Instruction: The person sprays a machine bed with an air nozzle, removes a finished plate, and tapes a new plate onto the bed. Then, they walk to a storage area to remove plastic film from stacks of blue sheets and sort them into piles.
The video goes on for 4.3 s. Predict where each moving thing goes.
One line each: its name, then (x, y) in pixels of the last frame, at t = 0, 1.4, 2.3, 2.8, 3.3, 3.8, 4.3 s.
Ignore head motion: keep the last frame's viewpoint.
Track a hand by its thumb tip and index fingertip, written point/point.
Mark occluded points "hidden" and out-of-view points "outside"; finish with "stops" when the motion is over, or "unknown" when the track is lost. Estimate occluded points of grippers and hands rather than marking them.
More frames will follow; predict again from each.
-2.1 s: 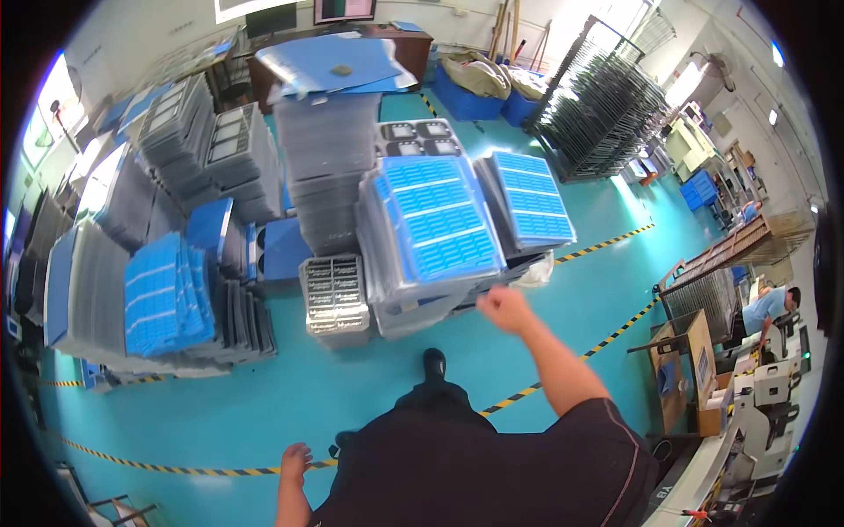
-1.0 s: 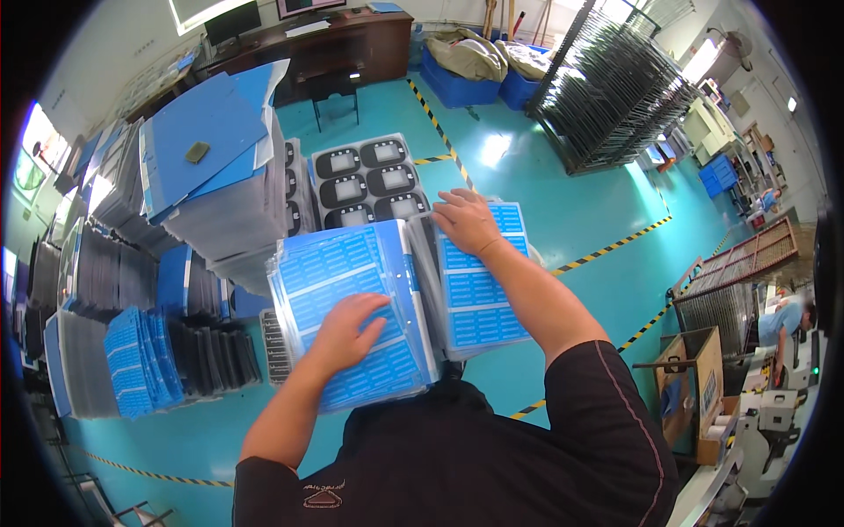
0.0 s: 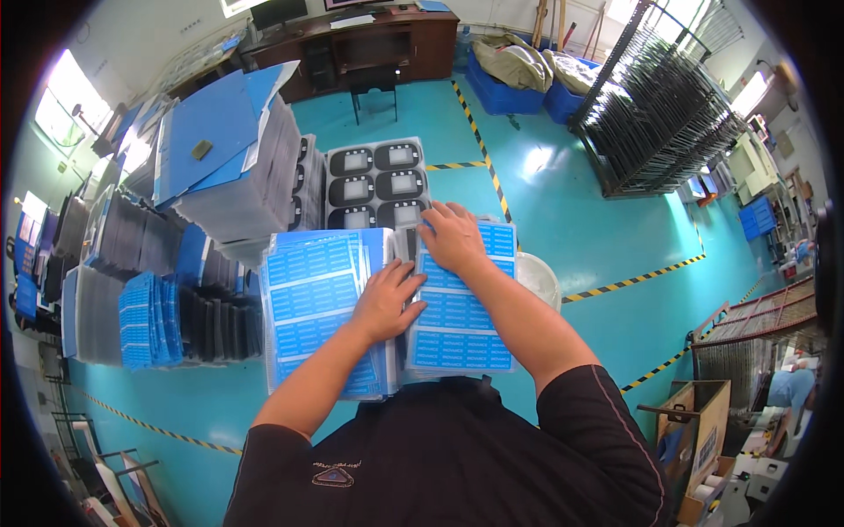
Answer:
blue label sheet: (463, 298) (463, 298) (463, 301) (406, 288) (313, 311) (325, 314) (325, 314)
bunch of clear plastic film: hidden hidden hidden (419, 294) (514, 286) (488, 288) (486, 286)
left hand: (422, 305)/(424, 277) (422, 304)/(422, 277) (426, 296)/(423, 265) (338, 210)/(350, 212) (271, 242)/(262, 238) unknown
right hand: (425, 227)/(428, 214) (424, 227)/(426, 216) (435, 220)/(440, 218) (396, 288)/(416, 288) (463, 218)/(480, 217) (422, 227)/(426, 220) (421, 227)/(425, 221)

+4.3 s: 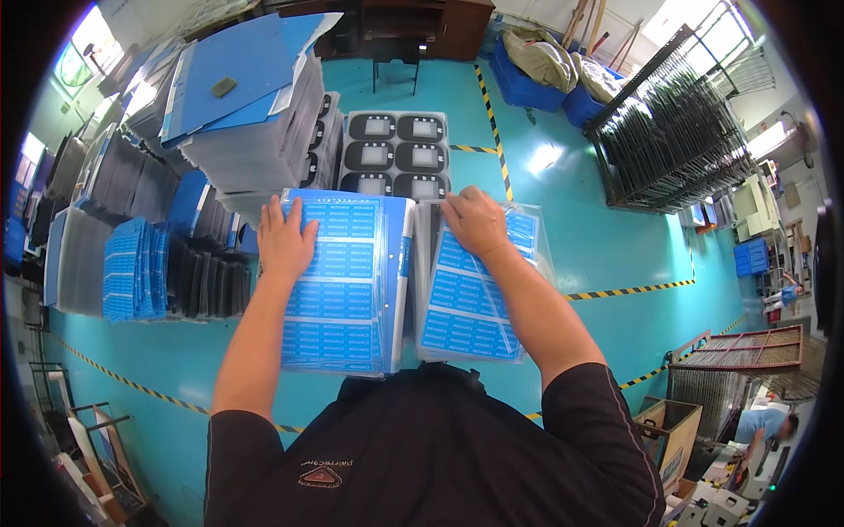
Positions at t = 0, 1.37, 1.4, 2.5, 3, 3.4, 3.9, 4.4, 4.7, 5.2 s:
blue label sheet: (477, 285) (328, 281) (329, 282) (335, 266) stops
blue label sheet: hidden (477, 293) (477, 293) (477, 293) (477, 293) (477, 293) (477, 293) (477, 293) (473, 288) (458, 282)
bunch of clear plastic film: (504, 274) (529, 218) (528, 218) (485, 292) (457, 264) (446, 270) (446, 268) (445, 270) (447, 266) (437, 263)
left hand: (312, 223)/(294, 199) (275, 202)/(266, 198) (284, 206)/(272, 196) (428, 326)/(439, 279) (445, 330)/(454, 286) (443, 332)/(453, 287) (439, 329)/(448, 285) (435, 328)/(447, 286) (420, 274)/(427, 259) (420, 224)/(425, 214)
right hand: (447, 204)/(451, 199) (499, 250)/(517, 248) (486, 275)/(506, 268) (474, 243)/(481, 231) (437, 221)/(443, 211) (434, 229)/(442, 222) (432, 226)/(440, 220) (430, 226)/(441, 224) (442, 219)/(443, 213) (436, 213)/(439, 208)

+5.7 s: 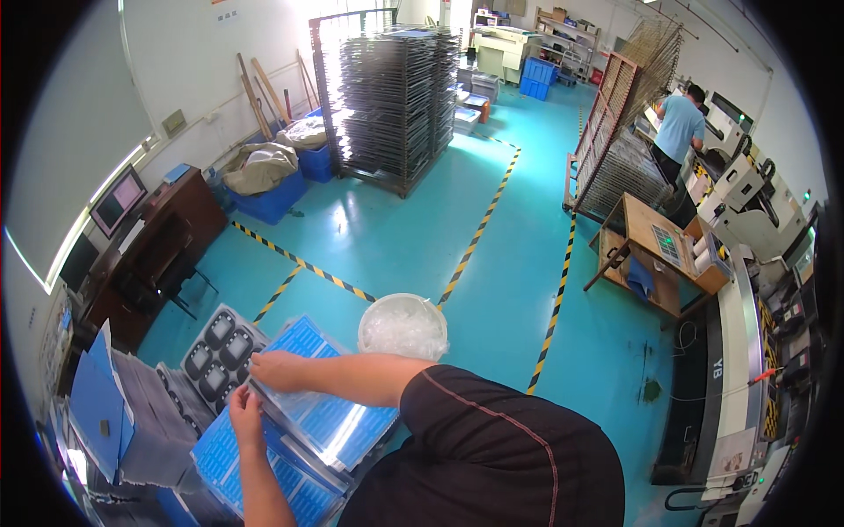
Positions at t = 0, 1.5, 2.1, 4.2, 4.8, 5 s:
blue label sheet: (323, 398) (269, 475) (269, 475) hidden hidden hidden
bunch of clear plastic film: (298, 403) (334, 400) (336, 402) (367, 381) (325, 382) (324, 382)
left hand: (253, 392)/(251, 385) (206, 466)/(192, 463) (207, 465)/(195, 462) (225, 462)/(202, 457) stops
right hand: (264, 382)/(260, 375) (258, 379)/(255, 368) (259, 379)/(265, 371) (307, 394)/(319, 377) (261, 376)/(256, 361) (259, 375)/(257, 362)

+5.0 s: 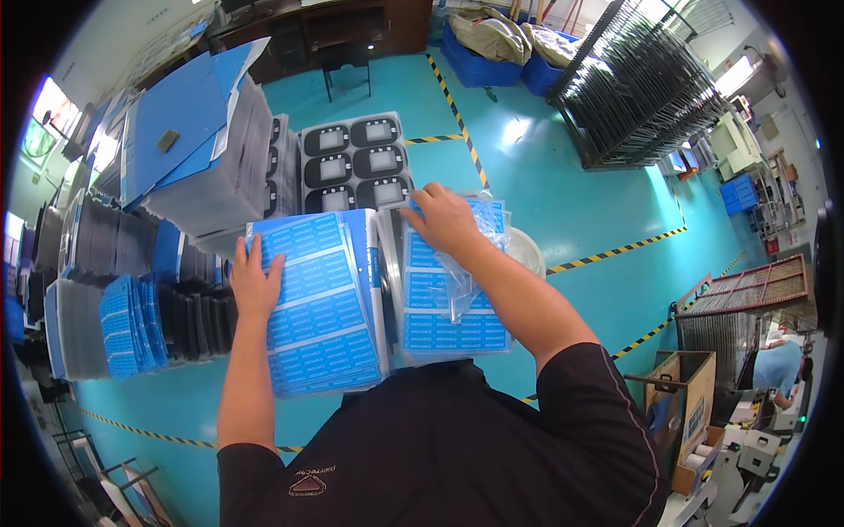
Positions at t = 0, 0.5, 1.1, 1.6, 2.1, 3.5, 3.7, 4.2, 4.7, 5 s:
blue label sheet: (455, 279) (455, 279) (455, 279) (455, 279) (455, 279) (397, 217) (314, 258) (318, 291) stops
bunch of clear plastic film: (464, 274) (463, 273) (463, 275) (459, 271) (473, 251) (430, 307) (525, 342) (451, 279) stops
left hand: (279, 257)/(256, 235) (278, 257)/(255, 235) (280, 257)/(256, 235) (280, 256)/(255, 235) (290, 251)/(264, 232) (310, 200)/(316, 204) (217, 236)/(231, 235) (260, 236)/(246, 232) (286, 260)/(261, 238) (284, 261)/(262, 238)
right hand: (407, 211)/(414, 198) (406, 209)/(413, 197) (408, 210)/(412, 195) (407, 207)/(417, 199) (418, 204)/(421, 193) (440, 302)/(475, 305) (558, 287)/(587, 290) (415, 199)/(427, 185) (407, 205)/(415, 202) (412, 202)/(418, 201)

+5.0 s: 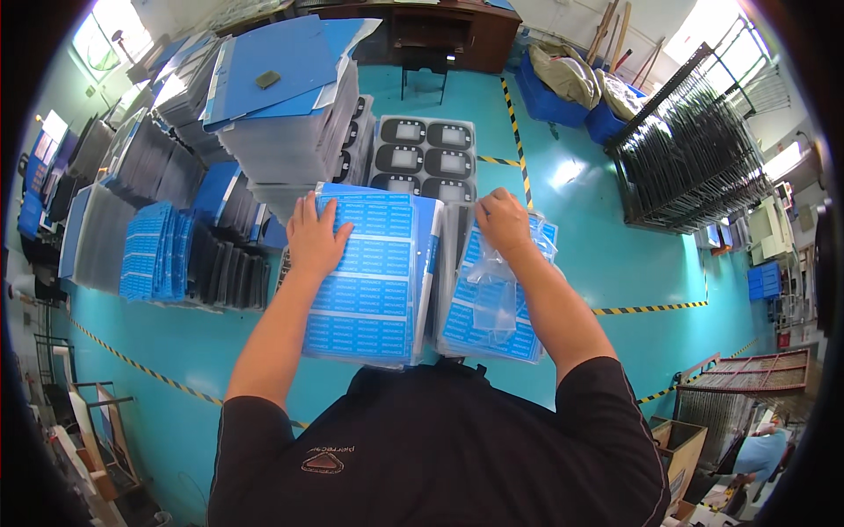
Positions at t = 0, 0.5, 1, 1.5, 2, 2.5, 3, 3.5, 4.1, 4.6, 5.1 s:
blue label sheet: (498, 290) (491, 292) (424, 241) (320, 231) (357, 275) (357, 275) (357, 275) (357, 275) hidden hidden hidden
blue label sheet: hidden hidden (501, 301) (501, 301) (501, 301) (501, 301) (501, 301) (408, 220) (358, 274) stops
blue label sheet: hidden hidden hidden hidden hidden hidden hidden (505, 285) (505, 285) (505, 285) (488, 289)
bunch of clear plastic film: (496, 287) (493, 277) (488, 251) (558, 301) (502, 276) (501, 275) (497, 280) (489, 290) (492, 278) (489, 279) (470, 301)
left hand: (345, 225)/(330, 198) (453, 233)/(449, 208) (383, 168)/(392, 175) (241, 187)/(255, 189) (337, 218)/(324, 197) (340, 226)/(325, 200) (404, 225)/(396, 198) (331, 170)/(347, 174) (339, 222)/(324, 197) (339, 221)/(325, 197) (456, 219)/(458, 215)
right hand: (479, 204)/(484, 205) (485, 197)/(489, 196) (481, 275)/(507, 278) (592, 223)/(605, 237) (469, 215)/(480, 195) (473, 214)/(481, 208) (482, 211)/(486, 206) (502, 305)/(536, 304) (471, 214)/(479, 193) (474, 213)/(482, 209) (471, 210)/(480, 211)

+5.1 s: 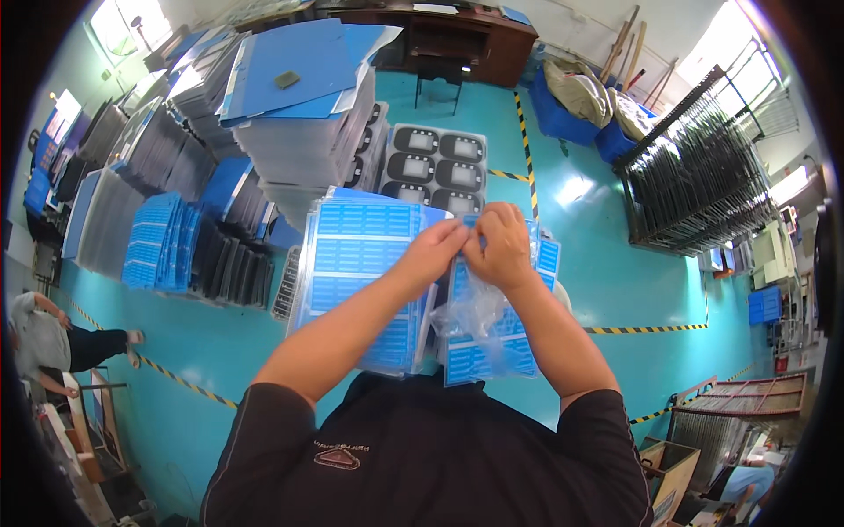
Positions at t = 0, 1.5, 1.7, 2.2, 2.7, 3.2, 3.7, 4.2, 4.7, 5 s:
blue label sheet: (491, 303) (363, 282) (363, 282) (363, 282) hidden hidden hidden hidden hidden hidden
blue label sheet: hidden (503, 301) (503, 301) (420, 238) (357, 283) (359, 283) (359, 283) (359, 283) (359, 283) hidden
blue label sheet: hidden hidden hidden (502, 301) (502, 301) (502, 301) (502, 301) (505, 302) (339, 260) (363, 282)
bunch of clear plastic film: (472, 314) (500, 299) (500, 298) (503, 294) (528, 302) (486, 288) (486, 286) (493, 302) (607, 366) (494, 297)
left hand: (463, 232)/(465, 228) (351, 237)/(337, 206) (411, 246)/(406, 213) (349, 190)/(358, 191) (314, 213)/(306, 204) unknown
right hand: (478, 224)/(486, 226) (483, 232)/(489, 227) (488, 228)/(491, 223) (552, 283)/(578, 295) (516, 239)/(531, 233) (474, 235)/(475, 221) (480, 227)/(486, 227) (500, 227)/(509, 238) (618, 287)/(632, 298) (479, 238)/(492, 220)

